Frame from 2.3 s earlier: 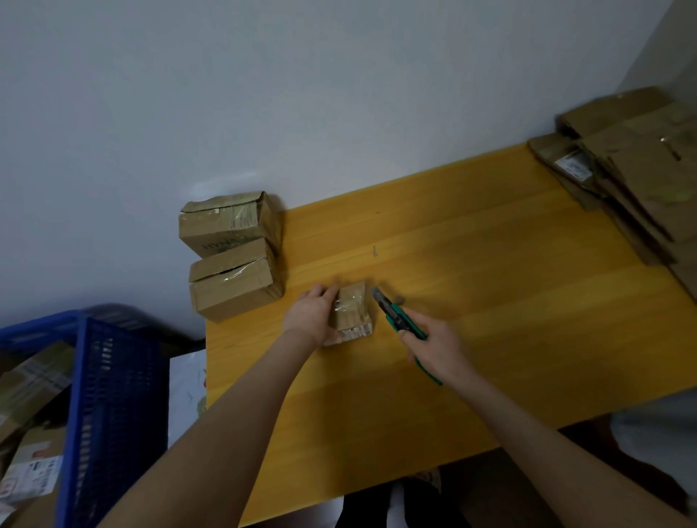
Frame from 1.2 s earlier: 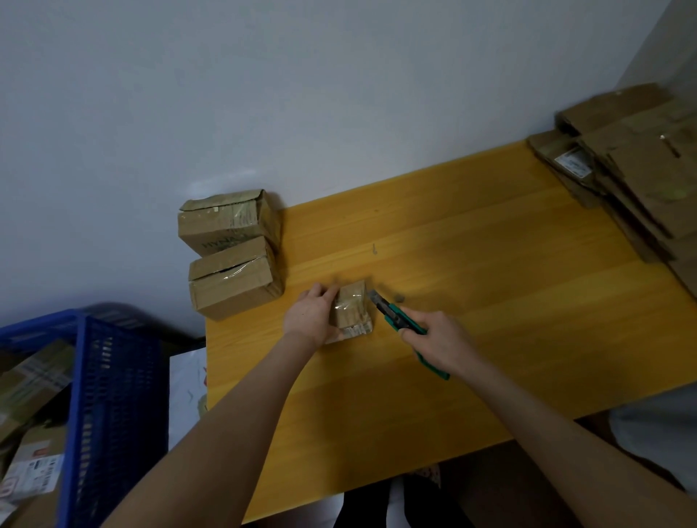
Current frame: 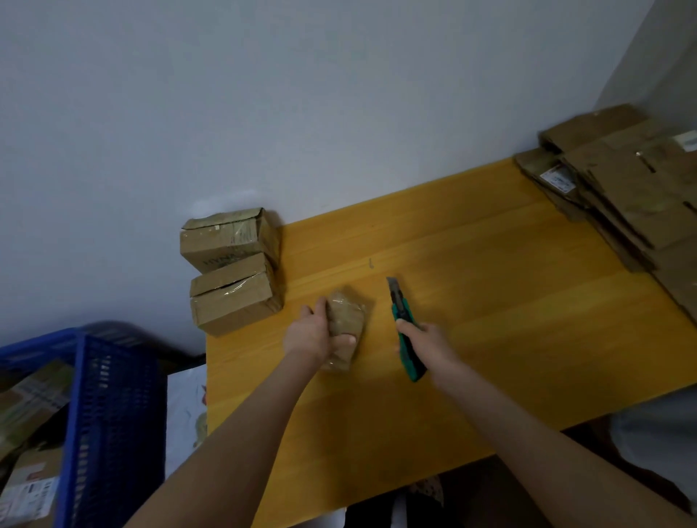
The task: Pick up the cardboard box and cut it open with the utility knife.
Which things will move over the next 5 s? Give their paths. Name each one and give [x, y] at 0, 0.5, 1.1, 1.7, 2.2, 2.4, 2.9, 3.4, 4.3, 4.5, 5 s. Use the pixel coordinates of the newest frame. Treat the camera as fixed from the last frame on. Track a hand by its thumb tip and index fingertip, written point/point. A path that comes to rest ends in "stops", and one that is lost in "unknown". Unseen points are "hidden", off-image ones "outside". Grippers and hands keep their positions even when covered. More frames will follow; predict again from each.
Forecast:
small taped cardboard box: [343, 329] [333, 317] [339, 319] [340, 324] [341, 323] [342, 323] [343, 326] [337, 313] [332, 281] [328, 282] [333, 278]
green utility knife: [405, 330] [369, 297] [390, 314] [398, 338] [401, 346] [401, 352] [413, 325] [363, 307] [376, 257] [384, 298] [372, 293]
left hand: [353, 336]/[322, 295] [315, 325]/[315, 300] [335, 346]/[323, 290] [332, 346]/[323, 293] [335, 341]/[323, 291] [334, 342]/[322, 292] [345, 339]/[319, 306] [337, 309]/[317, 308] [328, 280]/[325, 278] [325, 281]/[321, 281] [336, 275]/[329, 278]
right hand: [398, 322]/[397, 334] [364, 290]/[366, 298] [383, 306]/[385, 309] [392, 335]/[388, 309] [393, 341]/[388, 312] [394, 346]/[389, 314] [402, 318]/[403, 327] [357, 300]/[356, 303] [367, 255]/[372, 265] [377, 297]/[374, 261] [371, 298]/[367, 250]

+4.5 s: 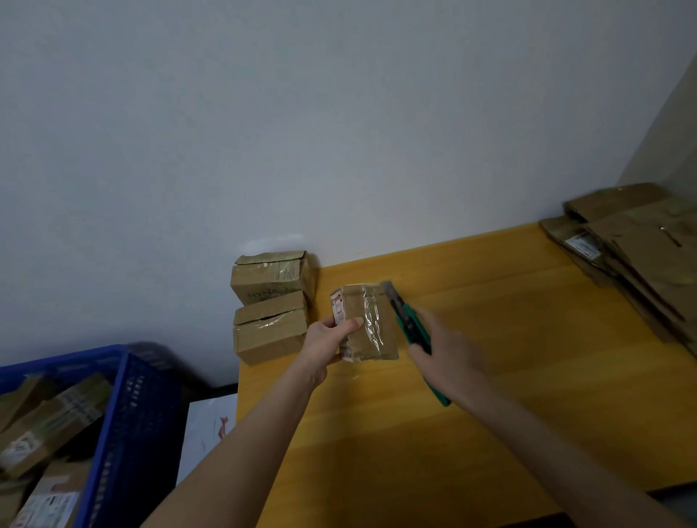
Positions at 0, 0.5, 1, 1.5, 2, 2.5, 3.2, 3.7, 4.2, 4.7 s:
small taped cardboard box: [365, 322] [370, 319] [375, 321] [364, 315] [374, 335] [367, 338] [368, 338] [373, 340] [361, 331] [367, 347]
green utility knife: [417, 341] [407, 334] [414, 334] [409, 346] [411, 341] [412, 351] [404, 352] [403, 370] [405, 379] [434, 355]
left hand: [363, 321]/[358, 321] [373, 316]/[365, 318] [380, 317]/[369, 322] [367, 311]/[356, 315] [374, 329]/[369, 341] [365, 338]/[358, 336] [373, 338]/[357, 336] [377, 337]/[361, 333] [363, 326]/[349, 334] [358, 342]/[358, 352]
right hand: [411, 339]/[409, 307] [406, 339]/[405, 295] [412, 336]/[412, 294] [406, 340]/[400, 304] [402, 334]/[407, 325] [403, 347]/[404, 316] [402, 356]/[400, 315] [402, 367]/[398, 339] [400, 376]/[395, 346] [439, 365]/[431, 332]

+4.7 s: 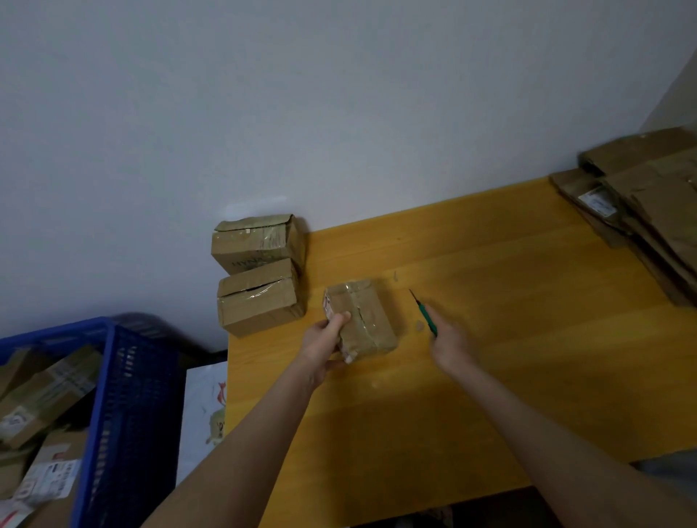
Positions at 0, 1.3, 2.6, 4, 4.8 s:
small taped cardboard box: [359, 320] [357, 311] [365, 309] [360, 329] [366, 300]
green utility knife: [431, 326] hidden hidden [437, 358] [437, 358]
left hand: [349, 314]/[350, 325] [350, 309]/[340, 316] [351, 304]/[318, 265] [350, 288]/[342, 310] [331, 306]/[336, 292]
right hand: [437, 335]/[428, 300] [379, 314]/[375, 317] [395, 310]/[386, 315] [403, 304]/[408, 320] [424, 297]/[423, 316]

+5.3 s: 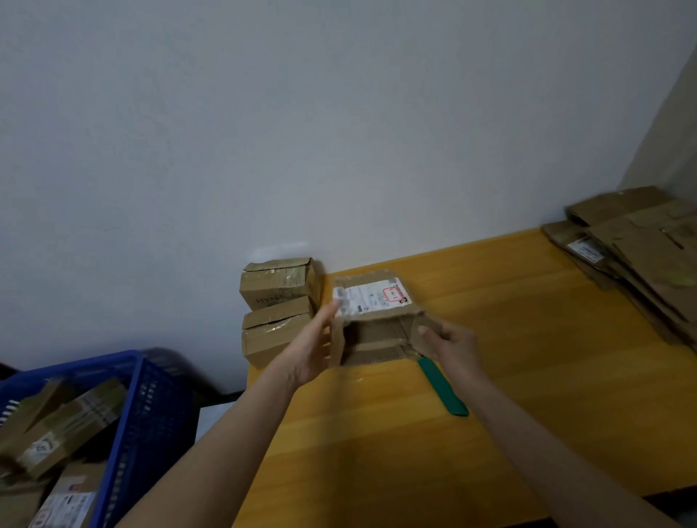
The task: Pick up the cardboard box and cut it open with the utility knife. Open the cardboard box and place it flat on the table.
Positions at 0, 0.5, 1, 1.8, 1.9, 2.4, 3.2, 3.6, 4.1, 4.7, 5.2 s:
small taped cardboard box: [377, 319] [381, 339] [374, 327] [383, 324] [390, 322] [392, 315] [376, 380] [369, 397] [363, 404] stops
left hand: [340, 303]/[352, 322] [366, 348]/[354, 307] [364, 314]/[352, 328] [345, 314]/[353, 326] [354, 315]/[360, 329] [343, 328]/[347, 341] [357, 376]/[342, 371] [353, 392]/[337, 358] [368, 398]/[357, 371] [367, 399]/[358, 369] [364, 399]/[355, 376]
right hand: [419, 329]/[417, 336] [394, 353]/[397, 327] [396, 352]/[405, 305] [396, 319]/[401, 325] [391, 324]/[414, 340] [446, 303]/[422, 315] [393, 376]/[400, 367] [385, 390]/[407, 369] [369, 385]/[372, 362] [368, 389]/[369, 365] [371, 395]/[373, 369]

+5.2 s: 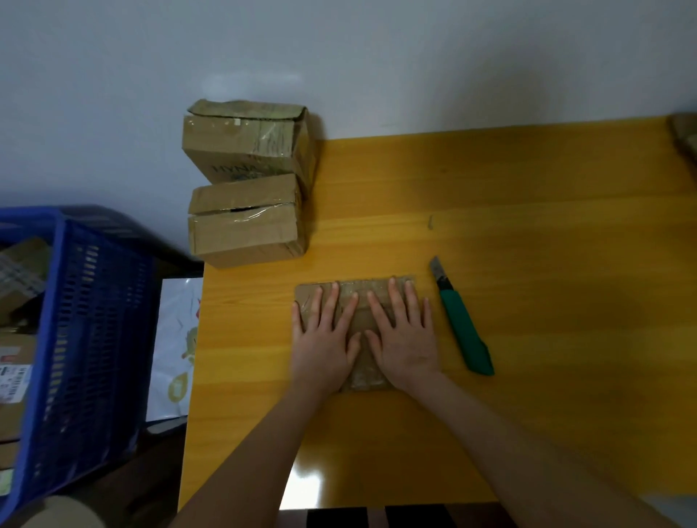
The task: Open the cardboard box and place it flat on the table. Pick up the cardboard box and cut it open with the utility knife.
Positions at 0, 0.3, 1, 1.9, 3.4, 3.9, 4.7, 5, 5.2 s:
small taped cardboard box: [357, 333] [357, 334] [437, 324] outside hidden hidden hidden hidden hidden
plain cardboard box with white label: [247, 221] [247, 221] [247, 221] [247, 221] [247, 221] [249, 223] [320, 262] [308, 290] [310, 292]
left hand: [359, 332]/[350, 298] [361, 334]/[349, 298] [401, 292]/[351, 265] outside [324, 285]/[313, 228] [221, 239]/[170, 206] [281, 254]/[253, 205] [279, 279]/[252, 231] [328, 332]/[318, 241]
right hand: [369, 327]/[376, 292] [367, 330]/[373, 296] [485, 331]/[488, 323] outside [401, 280]/[406, 219] [301, 252]/[326, 211] [358, 227]/[364, 237] [370, 276]/[382, 268] [427, 310]/[453, 286]

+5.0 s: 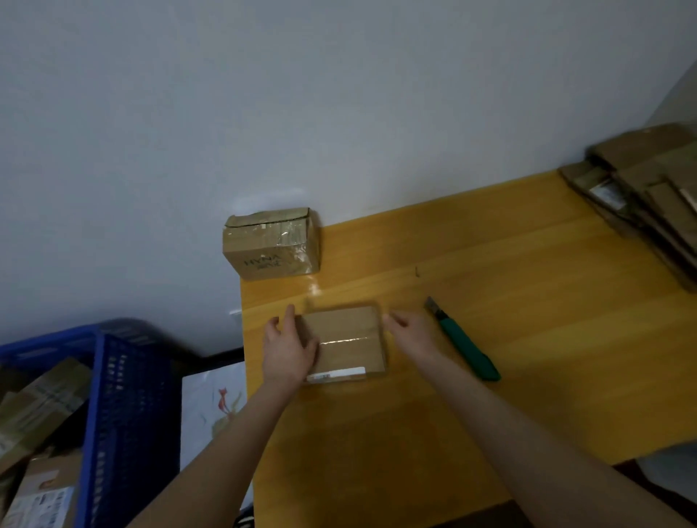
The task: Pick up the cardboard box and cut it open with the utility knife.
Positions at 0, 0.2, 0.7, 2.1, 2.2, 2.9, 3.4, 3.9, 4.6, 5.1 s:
green utility knife: [463, 341] [462, 339] [407, 345] [403, 352] [407, 357] [409, 374] [413, 365] [399, 342] [408, 366] [398, 312]
plain cardboard box with white label: [334, 344] [339, 344] [327, 350] [322, 349] [321, 349] [321, 349] [322, 350] [349, 364] [343, 370] [340, 326]
left hand: [317, 334]/[289, 301] [364, 368]/[341, 298] [347, 381]/[330, 306] [340, 380]/[319, 306] [340, 380]/[319, 307] [341, 382]/[320, 307] [350, 372]/[312, 307] [311, 349]/[292, 317] [320, 375]/[339, 309] [354, 360]/[340, 283]
right hand: [386, 315]/[392, 309] [434, 336]/[448, 314] [406, 332]/[401, 325] [401, 355]/[388, 324] [401, 356]/[387, 327] [403, 371]/[390, 349] [403, 362]/[402, 340] [394, 336]/[397, 330] [404, 352]/[409, 353] [390, 303]/[394, 300]

